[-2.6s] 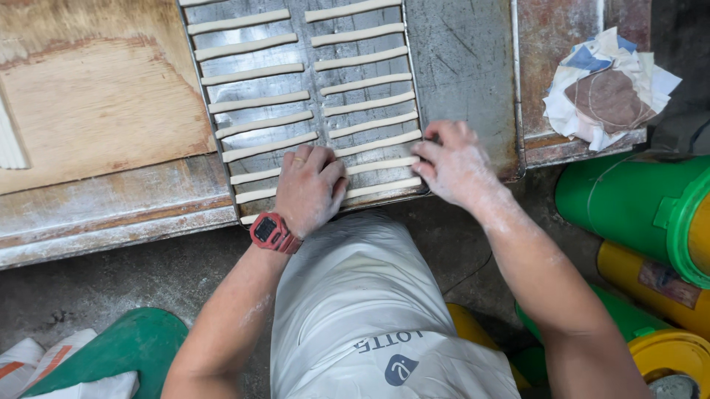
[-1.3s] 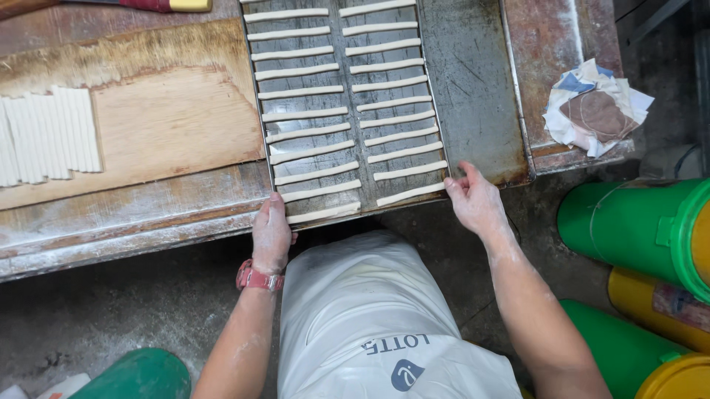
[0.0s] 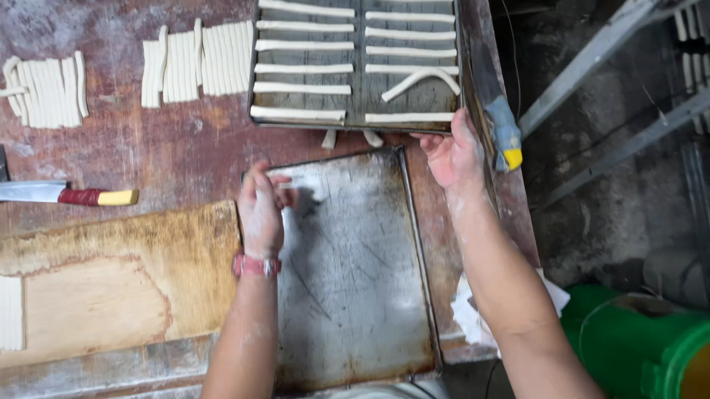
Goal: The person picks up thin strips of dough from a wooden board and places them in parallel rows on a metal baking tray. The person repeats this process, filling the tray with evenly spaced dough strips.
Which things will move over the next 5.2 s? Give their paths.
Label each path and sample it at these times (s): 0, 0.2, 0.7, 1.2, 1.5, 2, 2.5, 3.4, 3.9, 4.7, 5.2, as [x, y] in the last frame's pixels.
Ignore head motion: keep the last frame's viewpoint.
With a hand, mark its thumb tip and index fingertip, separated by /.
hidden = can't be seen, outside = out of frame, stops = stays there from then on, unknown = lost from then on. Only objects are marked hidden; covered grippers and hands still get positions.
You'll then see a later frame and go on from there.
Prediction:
metal baking tray: [357, 61] [357, 31] [364, 5] outside outside outside hidden hidden hidden hidden hidden
metal baking tray: [346, 272] [346, 272] [346, 272] [346, 272] [346, 272] [346, 272] [346, 272] [317, 265] [147, 298] [110, 283] [110, 283]
thin dough strip: [422, 74] [413, 27] outside outside [416, 4] [414, 7] hidden hidden hidden hidden hidden
left hand: [251, 175]/[262, 162] [276, 209]/[279, 199] [322, 165]/[320, 158] [399, 7]/[389, 2] [387, 5]/outside [381, 6]/outside [302, 168]/[303, 165] [257, 341]/[234, 339] [120, 374]/[91, 371] outside outside
right hand: [458, 106]/[453, 106] [450, 63]/[448, 61] [450, 20]/[437, 23] [440, 5]/outside [450, 11]/[446, 2] [446, 17]/[443, 7] [429, 128]/[428, 111] [415, 262]/[424, 256] [250, 304]/[257, 293] [99, 327]/[120, 321] outside

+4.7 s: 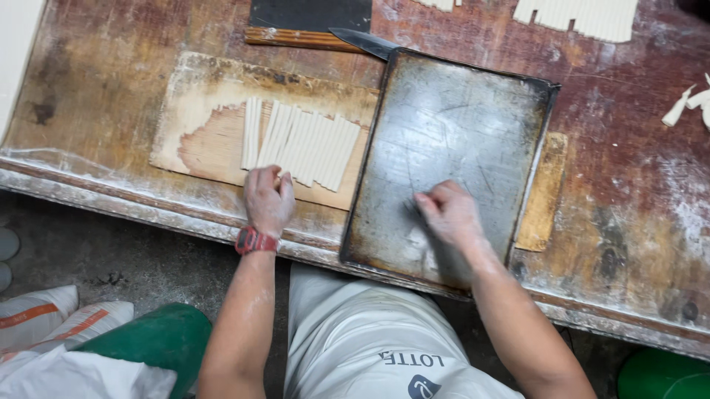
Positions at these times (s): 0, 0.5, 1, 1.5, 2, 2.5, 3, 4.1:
thin dough strip: [247, 133] [252, 133] [297, 120] [511, 83] [505, 87] stops
thin dough strip: [255, 133] [255, 133] [255, 133] [255, 133] [255, 133] [251, 125] [285, 137] [498, 110]
left hand: [289, 175]/[281, 169] [251, 109]/[247, 104] [292, 107]/[294, 98] [477, 79]/[478, 78] [434, 88]/[435, 75] [252, 99]/[250, 93] [288, 120]/[287, 112] [307, 109]/[305, 104]
right hand: [419, 200]/[431, 202] [265, 135]/[260, 114] [295, 137]/[297, 112] [548, 85]/[545, 91] [533, 84]/[540, 83] [269, 125]/[261, 110] [278, 160]/[272, 144] [428, 118]/[432, 111]

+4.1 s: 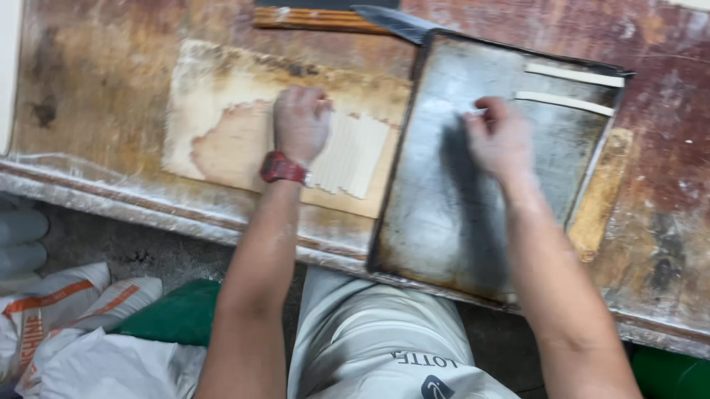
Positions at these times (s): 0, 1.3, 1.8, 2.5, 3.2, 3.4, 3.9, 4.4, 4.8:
thin dough strip: hidden hidden hidden hidden [407, 161] [518, 155] [534, 150] stops
thin dough strip: hidden hidden hidden hidden [316, 144] [316, 144] [316, 144] [333, 148] [491, 167]
left hand: [333, 104]/[331, 98] [517, 117]/[517, 112] [503, 120]/[507, 114] [279, 99]/[278, 94] [394, 144]/[394, 139] [494, 141]/[496, 138] [467, 139]/[470, 125] [308, 153]/[304, 144] [463, 156]/[465, 148]
right hand: [473, 113]/[478, 104] [588, 128]/[580, 129] [582, 128]/[588, 132] [327, 138]/[325, 121] [408, 176]/[413, 160] [540, 164]/[538, 158] [559, 152]/[574, 146] [359, 165]/[365, 156] [526, 176]/[525, 171]

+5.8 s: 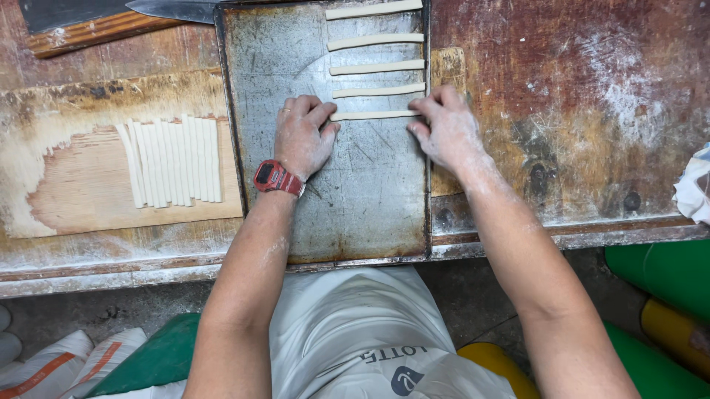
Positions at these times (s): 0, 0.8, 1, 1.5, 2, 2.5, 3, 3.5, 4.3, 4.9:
thin dough strip: [130, 165] [115, 173] [111, 174] [216, 170] [380, 138] [362, 135] stops
thin dough strip: hidden hidden hidden hidden [134, 165] [130, 165] [127, 165] [357, 166] [362, 157] [362, 157]
thin dough strip: hidden hidden hidden hidden hidden hidden hidden [129, 174] [143, 182] [154, 188]
left hand: [336, 121]/[333, 105] [149, 133]/[142, 129] [126, 138]/[130, 126] [215, 153]/[211, 147] [348, 137]/[348, 133] [141, 135]/[132, 131] [128, 165]/[122, 158] [326, 160]/[328, 154] [138, 135]/[136, 133] [162, 181]/[155, 168]
right hand: [414, 119]/[414, 102] [233, 139]/[227, 122] [151, 152]/[135, 135] [244, 183]/[246, 157] [416, 128]/[420, 128] [259, 134]/[259, 120] [159, 174]/[136, 143] [390, 164]/[388, 159] [203, 159]/[200, 146] [164, 201]/[144, 169]

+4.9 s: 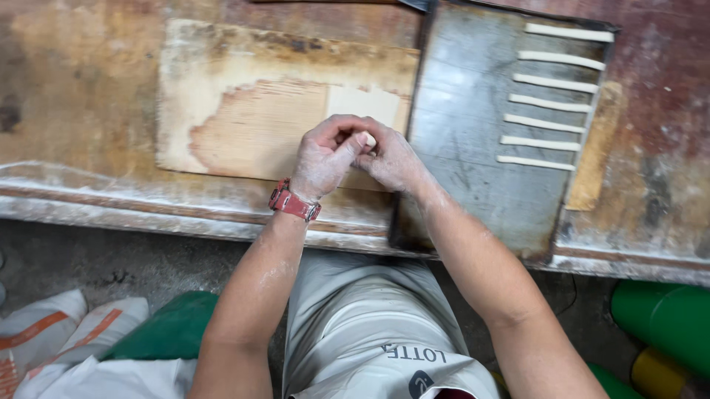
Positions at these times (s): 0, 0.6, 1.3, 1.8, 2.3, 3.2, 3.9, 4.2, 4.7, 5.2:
thin dough strip: [368, 141] [527, 178] stops
thin dough strip: hidden [344, 126] [320, 127] [351, 141] [523, 198] stops
thin dough strip: hidden hidden hidden hidden [339, 129] [322, 125] [481, 203] [519, 214] stops
left hand: [366, 136]/[369, 122] [498, 173]/[497, 170] [326, 84]/[331, 85] [348, 139]/[352, 122] [493, 192]/[493, 186] [332, 97]/[335, 88] [451, 188]/[451, 181] [486, 207]/[486, 203] [373, 138]/[372, 134] [333, 131]/[330, 125]
right hand: [350, 157]/[342, 122] [545, 178]/[546, 177] [347, 110]/[339, 91] [337, 168]/[339, 137] [544, 197]/[543, 196] [348, 106]/[336, 90] [486, 209]/[483, 197] [531, 211]/[531, 209] [469, 165]/[474, 155] [357, 109]/[341, 95]

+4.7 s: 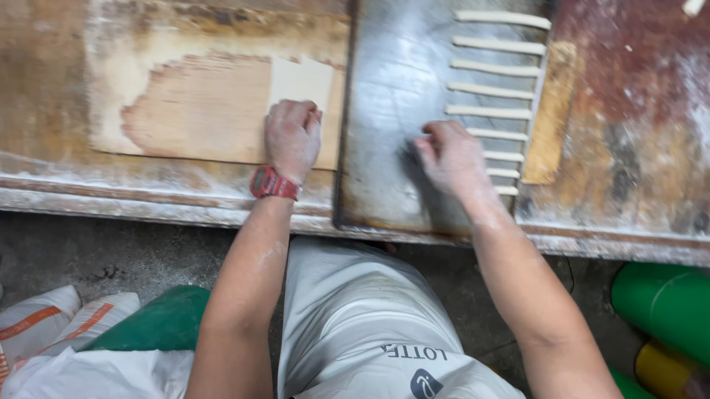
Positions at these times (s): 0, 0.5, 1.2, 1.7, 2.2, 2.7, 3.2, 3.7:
thin dough strip: [275, 89] [267, 103] [467, 207] stops
thin dough strip: hidden hidden [276, 103] [276, 103] [277, 108] [343, 177] [457, 226] [444, 228]
left hand: [321, 114]/[319, 110] [274, 107]/[272, 100] [436, 197]/[435, 191] [392, 180]/[391, 174] [285, 75]/[281, 72] [332, 160]/[332, 152] [431, 220]/[431, 218] [332, 157]/[329, 154]
right hand: [421, 138]/[428, 128] [299, 83]/[283, 69] [489, 206]/[488, 203] [490, 187]/[496, 181] [301, 85]/[299, 75] [359, 156]/[342, 156] [484, 227]/[485, 226] [447, 185]/[456, 179]

